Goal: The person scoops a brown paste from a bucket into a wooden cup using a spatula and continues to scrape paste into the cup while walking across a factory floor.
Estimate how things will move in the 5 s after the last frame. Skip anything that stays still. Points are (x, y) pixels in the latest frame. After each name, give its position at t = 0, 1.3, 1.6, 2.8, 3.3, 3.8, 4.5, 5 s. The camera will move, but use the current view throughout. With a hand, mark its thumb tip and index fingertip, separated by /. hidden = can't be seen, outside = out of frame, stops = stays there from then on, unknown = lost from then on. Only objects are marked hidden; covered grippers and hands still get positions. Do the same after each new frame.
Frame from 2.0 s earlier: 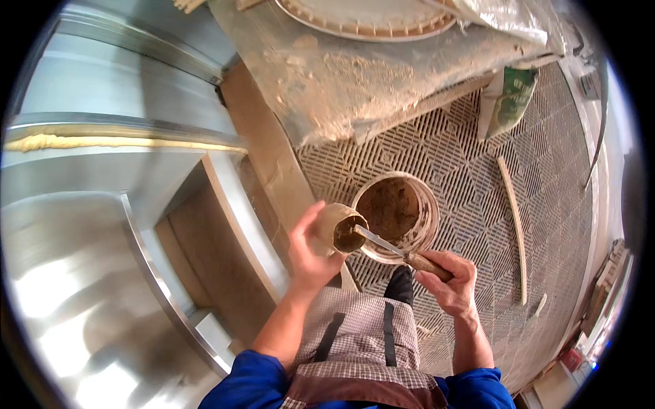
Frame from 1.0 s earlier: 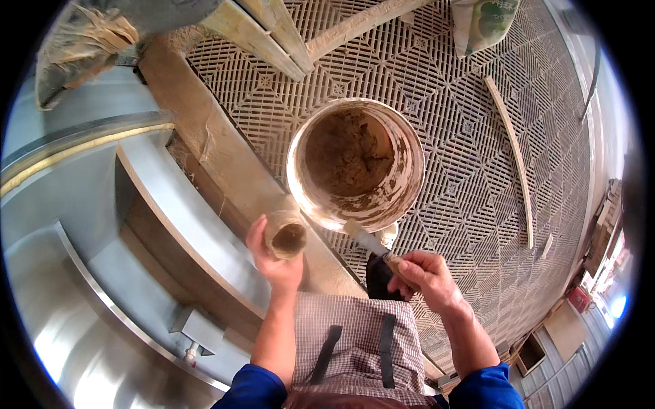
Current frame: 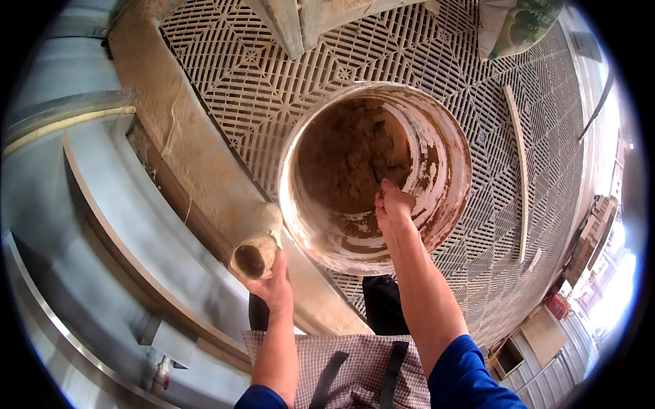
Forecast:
paste-coated brown cup: (254, 257) (257, 251) (261, 248) (280, 242) (276, 241) (277, 241) (276, 248) (270, 246)
metal spatula with wooden handle: (381, 180) (381, 155) (381, 157) (336, 264) (317, 256) (402, 200) (386, 179) (377, 180)
left hand: (276, 253)/(237, 245) (278, 251)/(241, 239) (287, 249)/(245, 235) (294, 242)/(255, 225) (296, 242)/(251, 225) (291, 238)/(255, 223) (289, 247)/(255, 228) (289, 247)/(256, 226)
right hand: (382, 181)/(381, 183) (378, 157)/(377, 163) (383, 160)/(381, 164) (360, 281)/(352, 260) (352, 277)/(335, 253) (413, 207)/(415, 215) (382, 185)/(384, 189) (380, 174)/(379, 184)

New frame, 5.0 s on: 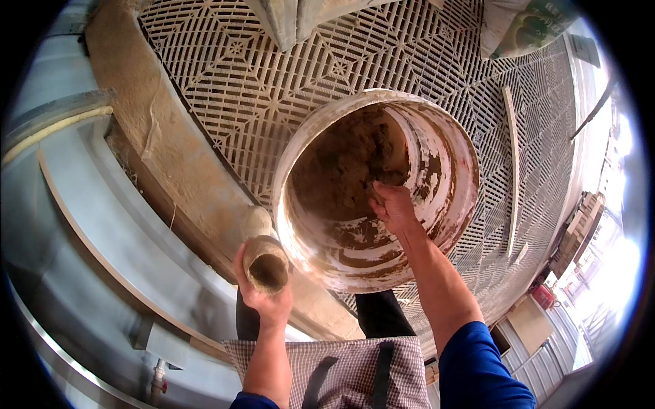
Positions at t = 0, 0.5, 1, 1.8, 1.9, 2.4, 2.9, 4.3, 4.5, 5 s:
paste-coated brown cup: (266, 265) (273, 260) (278, 257) (277, 256) (275, 257) (271, 257) (269, 261) (273, 256) stops
metal spatula with wooden handle: (374, 186) (376, 188) (351, 302) (307, 282) (318, 283) (404, 196) (377, 181) (318, 284) (290, 276) (366, 273)
left hand: (285, 265)/(249, 245) (287, 257)/(250, 242) (297, 257)/(251, 238) (296, 257)/(253, 237) (299, 258)/(254, 239) (286, 254)/(253, 238) (289, 258)/(251, 240) (280, 252)/(246, 236) (287, 253)/(248, 235) (287, 253)/(248, 237)
right hand: (377, 180)/(376, 190) (390, 191)/(379, 199) (383, 314)/(371, 297) (342, 305)/(321, 279) (353, 307)/(334, 282) (411, 201)/(415, 205) (375, 183)/(376, 187) (343, 295)/(333, 277) (313, 293)/(309, 275) (392, 281)/(385, 275)

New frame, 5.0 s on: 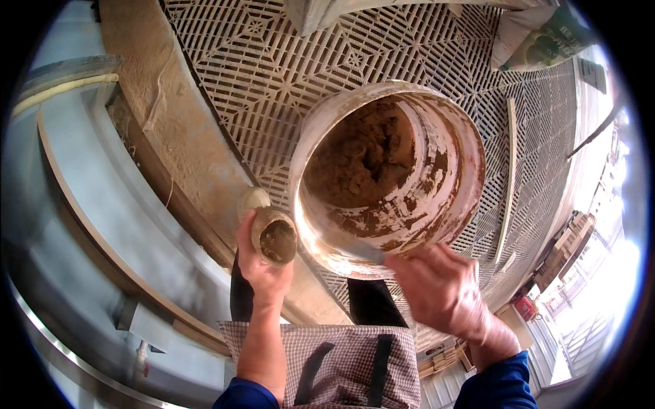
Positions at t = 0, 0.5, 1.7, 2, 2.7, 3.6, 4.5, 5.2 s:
metal spatula with wooden handle: (377, 256) (372, 140) (355, 149) (381, 217) (342, 265) (353, 125) (357, 155) (307, 255)
right hand: (402, 264)/(395, 258) (374, 147)/(380, 139) (360, 153)/(366, 152) (403, 224)/(392, 216) (375, 281)/(366, 265) (350, 120)/(355, 120) (370, 154)/(370, 157) (342, 272)/(334, 257)

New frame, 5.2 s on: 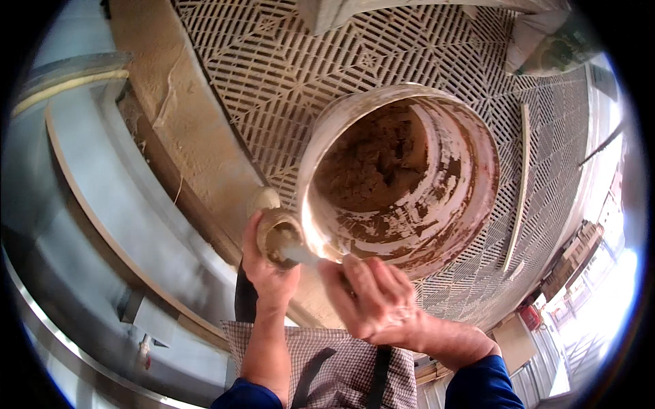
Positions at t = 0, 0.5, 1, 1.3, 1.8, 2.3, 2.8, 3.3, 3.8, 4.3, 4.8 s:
metal spatula with wooden handle: (315, 261) (406, 265) (402, 170) (396, 171) (389, 179) (399, 216) (323, 254) (402, 253) (388, 172) (393, 181) (405, 188)
right hand: (349, 279)/(342, 265) (425, 277)/(420, 266) (409, 185)/(408, 180) (395, 173)/(399, 176) (396, 177)/(400, 186) (414, 217)/(405, 212) (350, 271)/(341, 256) (420, 266)/(419, 251) (401, 187)/(398, 184) (396, 185)/(399, 190) (413, 185)/(411, 193)

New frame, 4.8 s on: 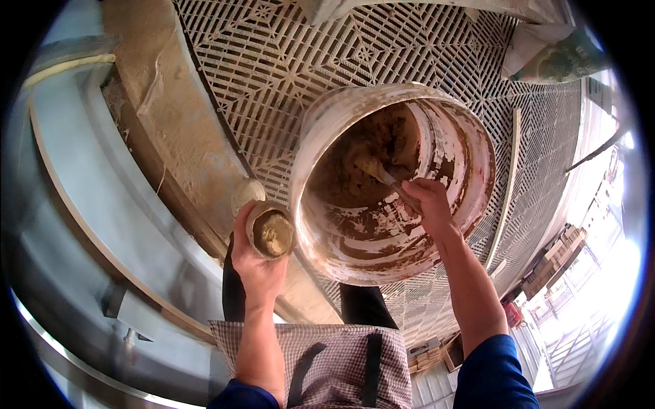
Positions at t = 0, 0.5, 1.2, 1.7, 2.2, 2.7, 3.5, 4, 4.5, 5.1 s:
paste-coated brown cup: (270, 229) (279, 224) (275, 227) (292, 281) (326, 334) outside hidden hidden hidden hidden
metal spatula with wooden handle: (395, 185) (326, 253) (331, 278) (327, 332) outside hidden hidden hidden hidden hidden
left hand: (286, 231)/(256, 204) (295, 234)/(258, 200) (289, 234)/(258, 205) (298, 285)/(271, 263) (369, 338)/(316, 315) outside/(272, 395) unknown
right hand: (403, 183)/(401, 191) (337, 275)/(340, 255) (351, 300)/(347, 289) (346, 349)/(342, 340) outside unknown

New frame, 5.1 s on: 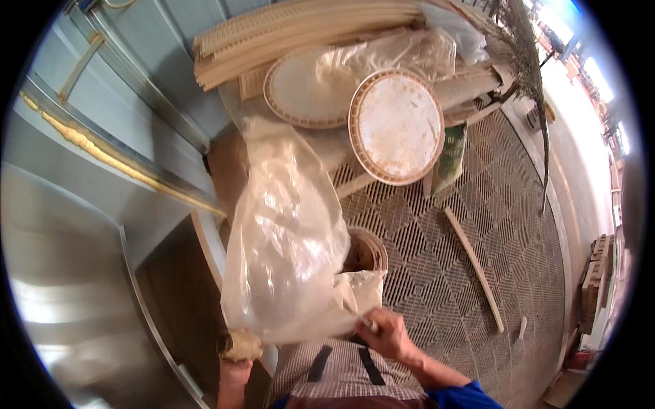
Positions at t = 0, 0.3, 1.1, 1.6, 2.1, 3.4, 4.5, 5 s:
paste-coated brown cup: (241, 345) (269, 364) (271, 266) (332, 317) (335, 329) (331, 332) (310, 358) (375, 311)
metal spatula with wooden handle: (368, 324) (389, 327) (479, 182) (410, 277) (435, 269) hidden (416, 261) (555, 273)
translucent plastic sheet: (290, 245) (295, 270) (355, 222) (342, 243) (346, 266) stops
round white bucket lid: (396, 127) (396, 127) (396, 127) (396, 127) (396, 127) (425, 212) (348, 264) (348, 264)
left hand: (242, 358)/(232, 329) (279, 379)/(268, 350) (305, 289)/(262, 235) (345, 326)/(332, 308) (348, 334)/(335, 322) (342, 335)/(327, 326) (326, 361)/(312, 347) (399, 328)/(367, 290)
right hand: (355, 328)/(361, 323) (383, 337)/(387, 331) (434, 204)/(440, 200) (404, 290)/(405, 286) (423, 281)/(423, 281) (453, 223)/(456, 229) (409, 263)/(412, 268) (542, 282)/(539, 281)

